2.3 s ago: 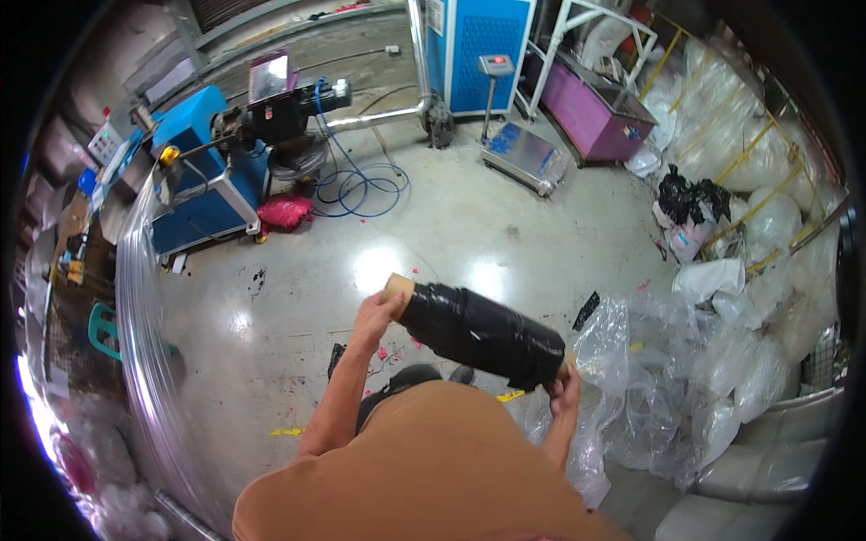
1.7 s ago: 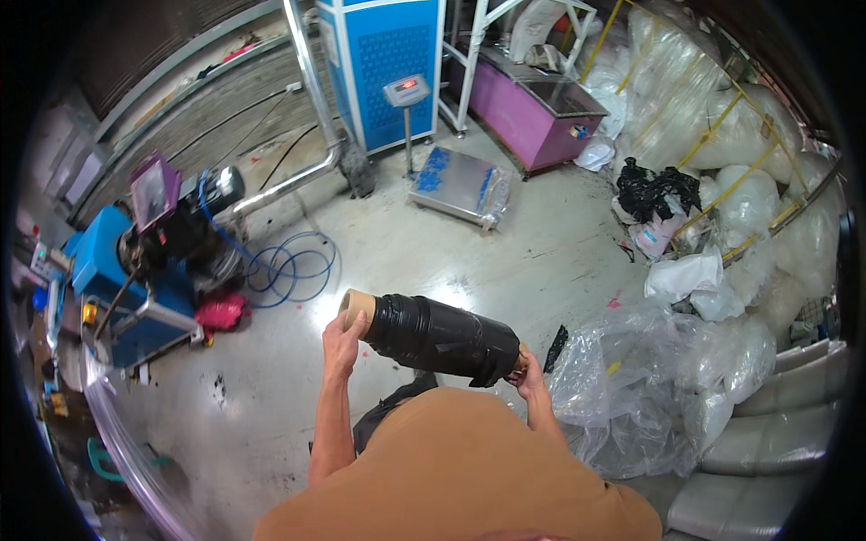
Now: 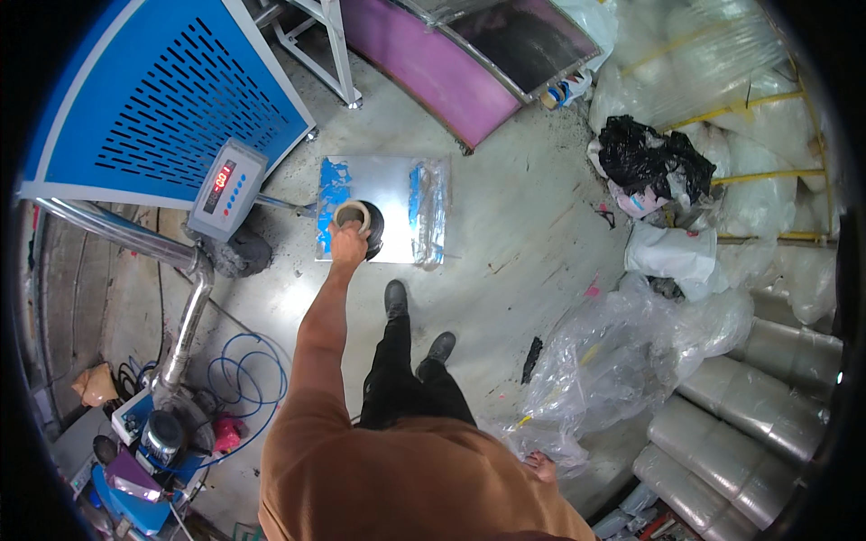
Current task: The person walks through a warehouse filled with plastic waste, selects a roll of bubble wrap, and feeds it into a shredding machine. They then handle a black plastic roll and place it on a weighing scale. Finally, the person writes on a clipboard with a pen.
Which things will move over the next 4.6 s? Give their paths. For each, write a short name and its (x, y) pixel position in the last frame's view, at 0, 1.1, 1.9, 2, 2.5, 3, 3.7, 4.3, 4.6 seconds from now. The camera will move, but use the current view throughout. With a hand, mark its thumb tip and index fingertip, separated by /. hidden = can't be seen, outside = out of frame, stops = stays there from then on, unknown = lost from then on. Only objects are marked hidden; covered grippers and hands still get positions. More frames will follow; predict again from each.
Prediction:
black plastic film roll: (359, 227) (353, 246) (353, 246) (353, 246) (355, 240) (389, 277) (324, 433) (300, 499) outside
left hand: (366, 231)/(360, 230) (359, 261)/(341, 235) (407, 468)/(399, 473) (441, 465)/(441, 466) (498, 474)/(497, 474) (498, 459)/(502, 454) (455, 509)/(459, 503) (444, 518)/(446, 510) outside
right hand: (536, 453)/(531, 454) (535, 365)/(537, 363) (410, 223)/(420, 227) (389, 217)/(402, 221) (369, 218)/(385, 226) (388, 272)/(396, 271) (307, 440)/(308, 436) (292, 504)/(290, 497) outside

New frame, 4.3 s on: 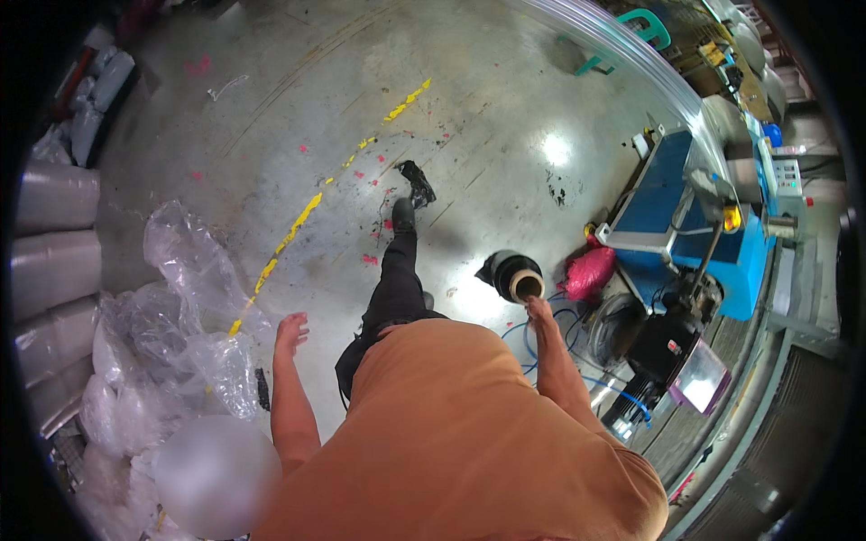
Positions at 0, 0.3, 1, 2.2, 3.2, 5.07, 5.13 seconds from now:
black plastic film roll: (511, 276) (496, 173) (482, 64) (488, 13) hidden hidden hidden
left hand: (304, 314)/(304, 314) (339, 187)/(339, 191) (307, 216)/(308, 226) outside outside outside outside
right hand: (525, 297)/(524, 303) (546, 180)/(547, 187) (514, 47)/(517, 49) (462, 39)/(464, 43) outside outside outside

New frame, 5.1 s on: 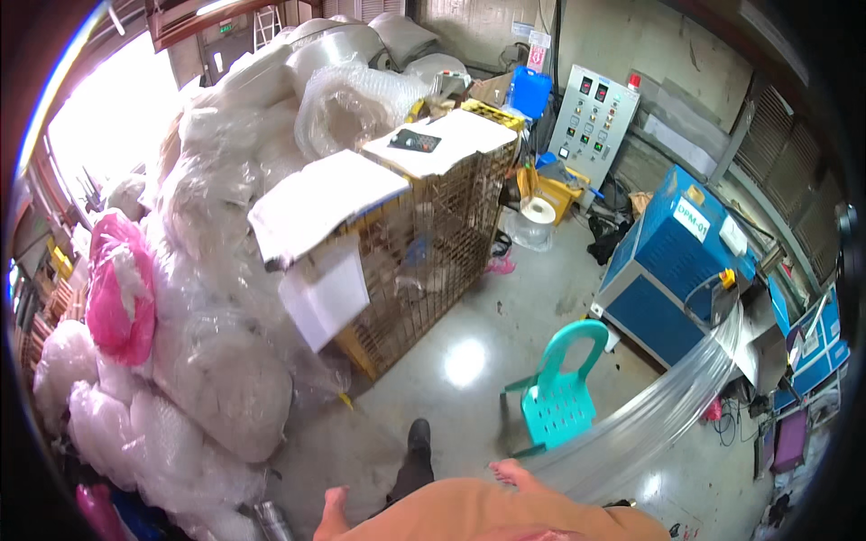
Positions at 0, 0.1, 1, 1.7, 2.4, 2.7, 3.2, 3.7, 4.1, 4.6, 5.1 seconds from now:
black pen: hidden hidden (441, 102) (441, 101) (500, 84) (512, 101) (514, 108) stops
left hand: (347, 484)/(347, 488) (347, 465)/(345, 466) (434, 262)/(431, 250) (453, 161)/(443, 154) (472, 145)/(461, 138) (482, 147)/(477, 137) (482, 153)/(474, 143) stops
right hand: (492, 460)/(493, 467) (491, 451)/(492, 457) (537, 242)/(536, 244) (449, 112)/(442, 108) (497, 103)/(499, 103) (503, 122)/(500, 121) (506, 129)/(506, 131) stops

